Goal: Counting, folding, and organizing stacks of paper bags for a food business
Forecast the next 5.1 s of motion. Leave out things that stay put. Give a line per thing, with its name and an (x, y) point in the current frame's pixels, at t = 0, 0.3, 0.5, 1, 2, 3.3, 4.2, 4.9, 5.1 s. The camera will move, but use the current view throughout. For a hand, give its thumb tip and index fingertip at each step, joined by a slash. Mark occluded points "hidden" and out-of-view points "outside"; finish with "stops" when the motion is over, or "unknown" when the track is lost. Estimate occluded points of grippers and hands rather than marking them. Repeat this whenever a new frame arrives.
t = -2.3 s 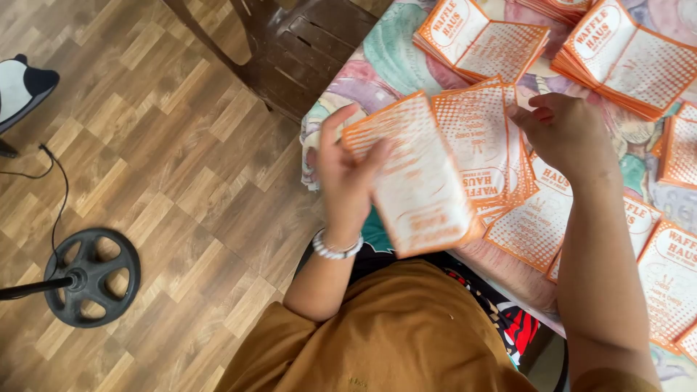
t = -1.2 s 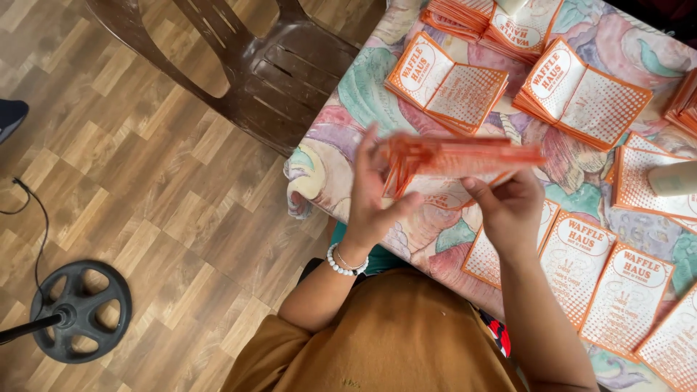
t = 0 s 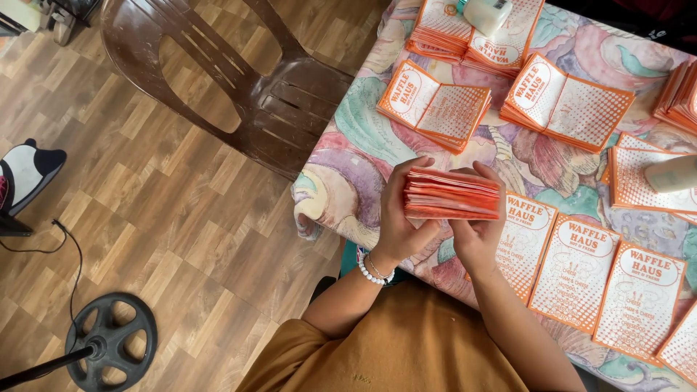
stack of orange and white paper bags: (452, 195) (452, 190) (453, 193) (433, 206) (418, 203) (426, 200) stops
left hand: (434, 215)/(426, 158) (433, 213)/(427, 158) (431, 210)/(428, 172) (403, 218)/(361, 151) (373, 221)/(391, 188) (416, 225)/(416, 177) (383, 230)/(410, 179) (386, 231)/(427, 167) (383, 224)/(428, 165)
right hand: (450, 203)/(479, 164) (454, 199)/(477, 164) (456, 197)/(471, 174) (437, 202)/(430, 173) (425, 242)/(421, 169) (411, 223)/(418, 178) (449, 253)/(439, 164) (444, 250)/(435, 168) (446, 243)/(439, 170)

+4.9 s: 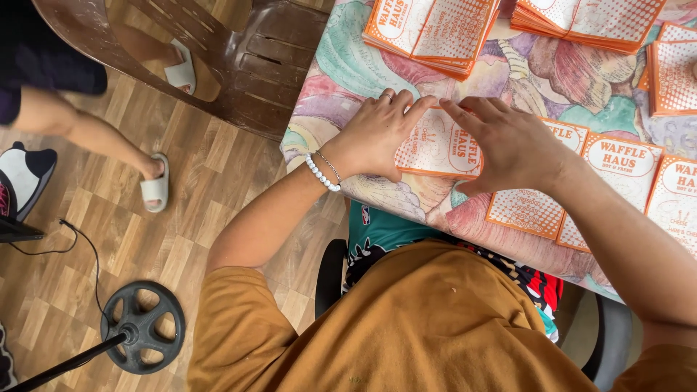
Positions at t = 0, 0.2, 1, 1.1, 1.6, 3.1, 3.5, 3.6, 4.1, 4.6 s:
stack of orange and white paper bags: (438, 142) (436, 141) (436, 145) (435, 144) (436, 142) (421, 138) (454, 105) (454, 107) (448, 102) outside
rubber-banded bundle of orange and white paper bags: (586, 15) (586, 15) (586, 15) (586, 15) (586, 15) (586, 15) (586, 15) (586, 15) (586, 15) outside
left hand: (394, 182)/(433, 100) (388, 174)/(434, 96) (382, 178)/(434, 87) (382, 177)/(433, 86) (381, 173)/(425, 84) (428, 190)/(390, 83) (458, 121)/(419, 78) (450, 119)/(423, 88) (450, 107)/(435, 105) (625, 66)/outside
right hand: (461, 194)/(442, 100) (462, 185)/(447, 102) (433, 188)/(425, 104) (434, 183)/(426, 104) (413, 154)/(411, 117) (429, 124)/(419, 108) (452, 123)/(457, 96) (460, 118)/(485, 57) (466, 111)/(456, 99) outside

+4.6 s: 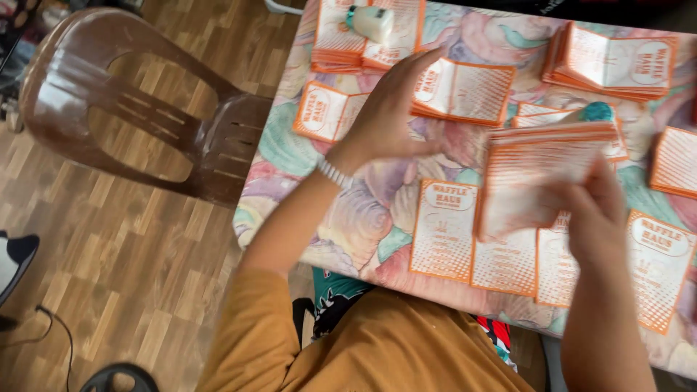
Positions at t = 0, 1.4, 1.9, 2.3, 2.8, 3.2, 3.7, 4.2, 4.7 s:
stack of orange and white paper bags: (541, 174) (462, 109) (458, 101) (459, 99) (460, 102) (470, 107) (459, 108) (452, 109) (460, 109)
rubber-banded bundle of orange and white paper bags: (460, 91) (323, 206) (318, 208) stops
left hand: (457, 149)/(444, 52) (313, 243)/(338, 172) (322, 233)/(319, 174) (329, 192)/(323, 151) (412, 149)/(406, 123) (463, 103)/(469, 72) (456, 112)/(457, 80) (430, 146)/(443, 106) (416, 134)/(455, 84)
right hand: (555, 186)/(560, 160) (459, 93)/(449, 80) (447, 91)/(445, 59) (439, 123)/(439, 113) (449, 127)/(446, 105) (467, 138)/(466, 77) (460, 101)/(471, 74) (459, 100)/(473, 75) (478, 144)/(475, 69)

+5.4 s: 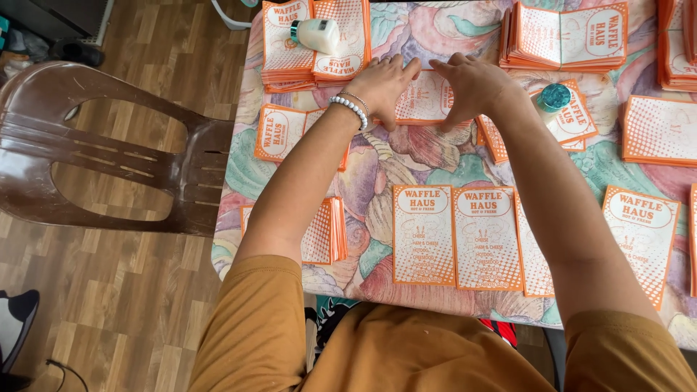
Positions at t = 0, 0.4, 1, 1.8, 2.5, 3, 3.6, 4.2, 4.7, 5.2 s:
rubber-banded bundle of orange and white paper bags: (300, 231) (300, 231) (296, 234) (316, 228) (330, 231) (334, 229) (332, 241) (342, 242) (342, 246) (338, 248)
left hand: (387, 133)/(416, 71) (389, 122)/(414, 67) (271, 284)/(245, 194) (303, 276)/(286, 240) (311, 269)/(298, 202) (309, 258)/(296, 235) (306, 259)/(296, 241) (293, 251)/(283, 235) (287, 257)/(288, 248) (325, 268)/(330, 259)
right hand: (442, 135)/(429, 59) (444, 120)/(433, 47) (301, 279)/(261, 193) (292, 257)/(281, 207) (338, 240)/(324, 208) (342, 253)/(334, 250) (358, 260)/(362, 244) (360, 262)/(356, 264) stops

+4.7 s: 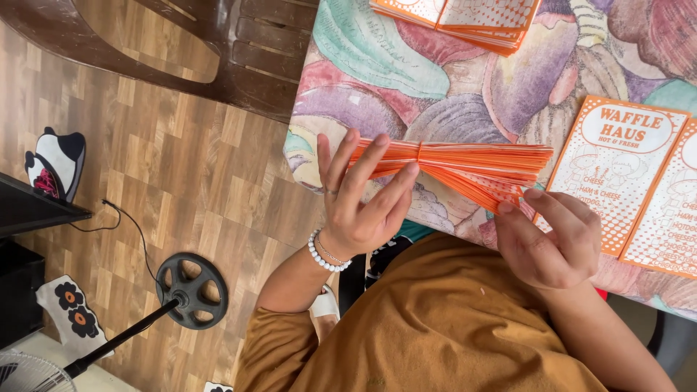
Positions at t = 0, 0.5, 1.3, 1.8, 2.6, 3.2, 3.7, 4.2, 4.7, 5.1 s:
rubber-banded bundle of orange and white paper bags: (446, 164) (445, 164) (447, 158) (445, 157) (445, 153) (444, 153) (447, 134) (450, 156) stops
left hand: (404, 175)/(416, 166) (465, 206)/(478, 196) (456, 204)/(480, 198) (454, 202)/(480, 197) (456, 199)/(480, 196) (451, 194)/(471, 189) (432, 185)/(448, 183) (369, 171)/(388, 114) (384, 157)/(383, 116) (460, 203)/(490, 189)
right hand: (509, 202)/(506, 211) (499, 206)/(505, 207) (495, 219)/(485, 219) (504, 212)/(509, 205) (500, 214)/(501, 209) (477, 226)/(508, 200) (473, 201)/(479, 184) (453, 226)/(456, 219) (460, 224)/(458, 211) (475, 211)/(479, 205)

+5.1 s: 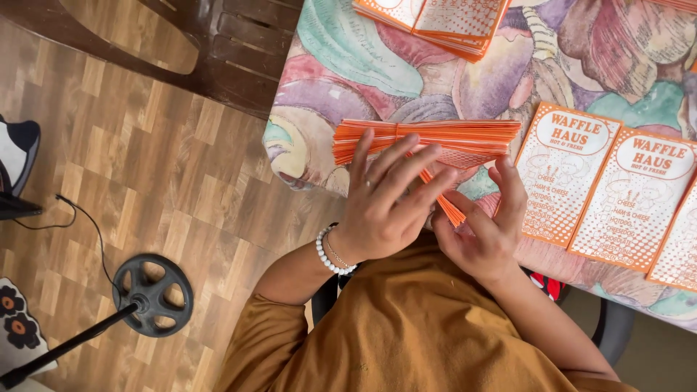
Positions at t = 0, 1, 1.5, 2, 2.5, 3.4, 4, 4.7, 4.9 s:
left hand: (432, 188)/(459, 172) (428, 175)/(456, 151) (425, 172)/(455, 151) (428, 171)/(459, 152) (419, 171)/(439, 143) (384, 129)/(365, 97) (428, 227)/(390, 182) (430, 230)/(432, 219) (430, 229)/(433, 220)
right hand: (445, 202)/(449, 195) (443, 210)/(452, 200) (445, 203)/(454, 193) (445, 208)/(454, 198) (436, 215)/(461, 216) (406, 226)/(405, 208) (409, 218)/(416, 192) (420, 224)/(425, 202) (446, 229)/(461, 207)

